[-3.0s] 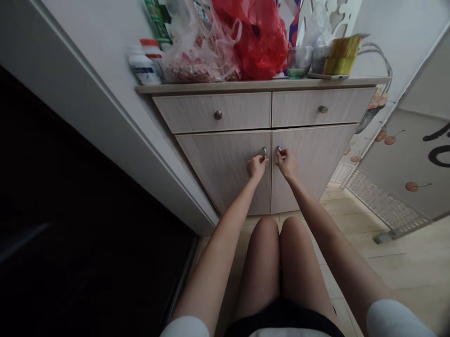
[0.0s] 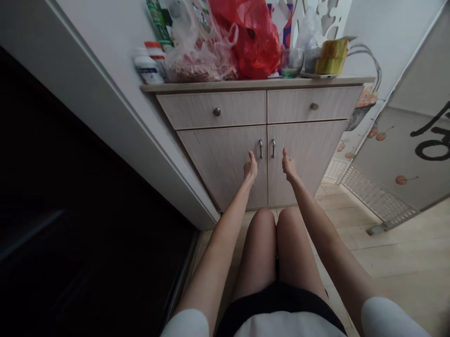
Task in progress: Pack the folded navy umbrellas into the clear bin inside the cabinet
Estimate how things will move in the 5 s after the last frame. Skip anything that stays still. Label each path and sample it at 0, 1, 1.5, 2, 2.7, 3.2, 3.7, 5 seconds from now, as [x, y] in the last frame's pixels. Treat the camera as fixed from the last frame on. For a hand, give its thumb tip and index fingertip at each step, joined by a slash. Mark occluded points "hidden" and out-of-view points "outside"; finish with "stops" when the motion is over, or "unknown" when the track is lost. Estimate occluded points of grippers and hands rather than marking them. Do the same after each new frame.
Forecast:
left wooden cabinet door: [229, 167] [230, 171] [217, 183] [184, 202] [163, 204] [154, 198] stops
right wooden cabinet door: [301, 163] [303, 168] [315, 171] [331, 178] [372, 183] [372, 178] stops
clear plastic bin: hidden hidden [277, 146] [277, 146] [277, 146] [277, 146] [277, 145] [276, 201]
left hand: [251, 151]/[255, 167] [258, 165]/[260, 169] [222, 199]/[223, 199] [157, 228]/[155, 223] [125, 237]/[135, 228] [235, 167]/[235, 163] [259, 150]/[261, 153] [244, 218]/[252, 217]

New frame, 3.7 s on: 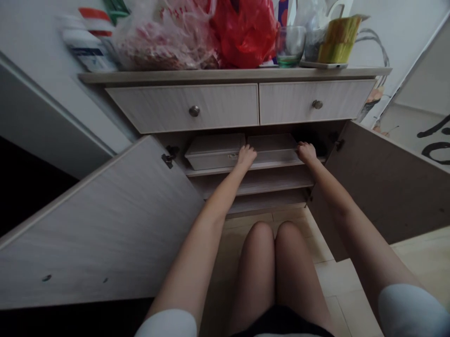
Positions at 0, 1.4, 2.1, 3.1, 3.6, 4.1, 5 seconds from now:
clear plastic bin: [273, 149] [274, 222] [273, 219] stops
folded navy blue umbrella: [304, 147] [304, 147] [304, 147] [289, 150] [279, 175] [265, 209] [269, 206]
left hand: [252, 155]/[254, 157] [235, 245]/[245, 242] [242, 226]/[246, 221] [235, 229]/[242, 226] [236, 226]/[240, 220] stops
right hand: [296, 151]/[296, 151] [312, 232]/[307, 235] [305, 209]/[305, 207] [298, 157]/[302, 151] [297, 182]/[293, 173] [286, 209]/[277, 201] [308, 155]/[311, 150]

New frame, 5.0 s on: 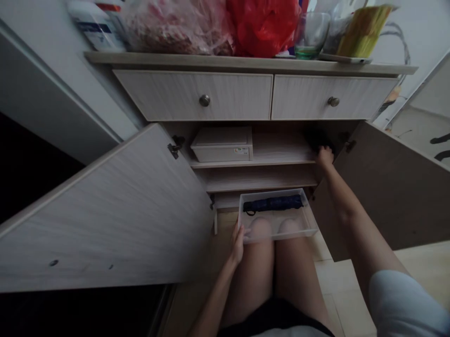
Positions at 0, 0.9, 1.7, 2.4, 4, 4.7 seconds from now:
folded navy plaid umbrella: [316, 141] [303, 150] [275, 214] stops
folded navy and white plaid umbrella: [326, 139] [326, 139] [326, 139] [326, 139] hidden [282, 224]
right hand: [315, 153]/[319, 149] [308, 156]/[311, 151] [295, 217]/[284, 207] [293, 202]/[291, 196] unknown

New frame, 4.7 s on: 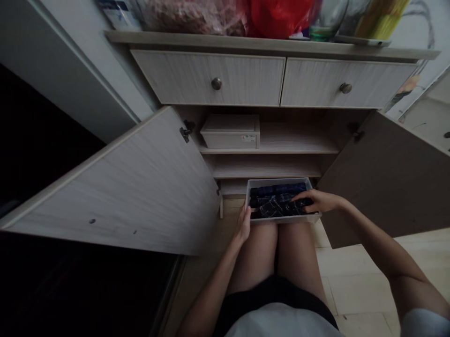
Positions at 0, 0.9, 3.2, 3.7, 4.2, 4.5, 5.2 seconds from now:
clear plastic bin: [282, 200] [283, 202] [288, 200] [316, 175] [304, 150] [301, 152] [293, 149]
white plastic drawer housing: [231, 132] [231, 132] [235, 136] [233, 140] [238, 143] [238, 145] [249, 145]
folded navy blue umbrella: [278, 190] [281, 190] [286, 189] [313, 163] [303, 142] [299, 144] [295, 139]
folded navy plaid umbrella: [277, 198] [281, 200] [286, 199] [314, 171] [303, 148] [300, 150] [296, 146]
folded navy and white plaid umbrella: [285, 207] [283, 212] [290, 209] [316, 179] [306, 155] [303, 156] [298, 151]
left hand: [249, 205]/[251, 199] [250, 205]/[253, 197] [207, 134]/[212, 141] [201, 139]/[204, 142] [205, 143]/[209, 145] [205, 144]/[209, 146] [218, 143]/[220, 147]
right hand: [306, 209]/[291, 204] [309, 189]/[305, 184] [316, 194]/[312, 189] [345, 172]/[342, 167] [331, 148]/[330, 143] [326, 147]/[324, 143] [312, 142]/[308, 140]

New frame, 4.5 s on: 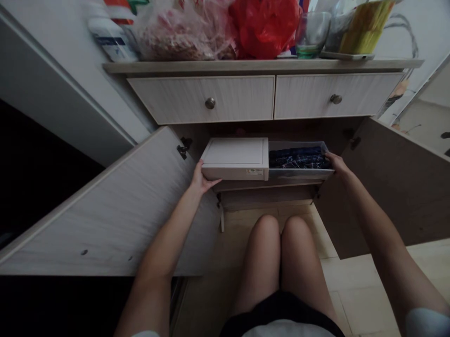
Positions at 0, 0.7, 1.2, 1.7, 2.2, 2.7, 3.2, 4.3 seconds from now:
white plastic drawer housing: [236, 159] [246, 158] [259, 156] [260, 155] [271, 152] [273, 149] [271, 145] [271, 137]
left hand: [203, 160]/[207, 161] [215, 159]/[218, 161] [228, 158]/[229, 159] [229, 158]/[231, 160] [252, 160]/[249, 163] [260, 166]/[253, 154] [263, 163]/[255, 149] [262, 148]/[256, 135]
right hand: [324, 155]/[321, 151] [310, 150]/[306, 149] [293, 146]/[289, 150] [285, 151]/[283, 147] [291, 149]/[295, 144] [287, 162]/[290, 148] [280, 164]/[282, 149] [276, 148]/[281, 135]

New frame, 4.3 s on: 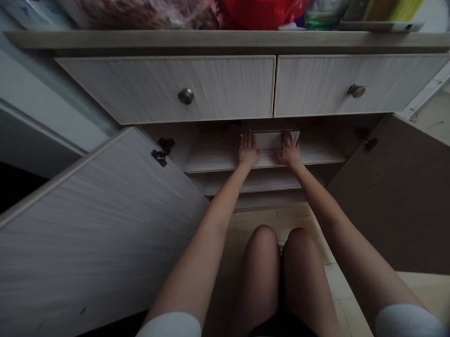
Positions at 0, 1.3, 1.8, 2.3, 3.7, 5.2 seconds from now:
left wooden cabinet door: [91, 243] [91, 243] [115, 239] [135, 236] [220, 192] [219, 175]
right wooden cabinet door: [401, 197] [401, 197] [414, 199] hidden [325, 183] [318, 170]
left hand: [260, 149]/[253, 133] [145, 266]/[157, 272] unknown

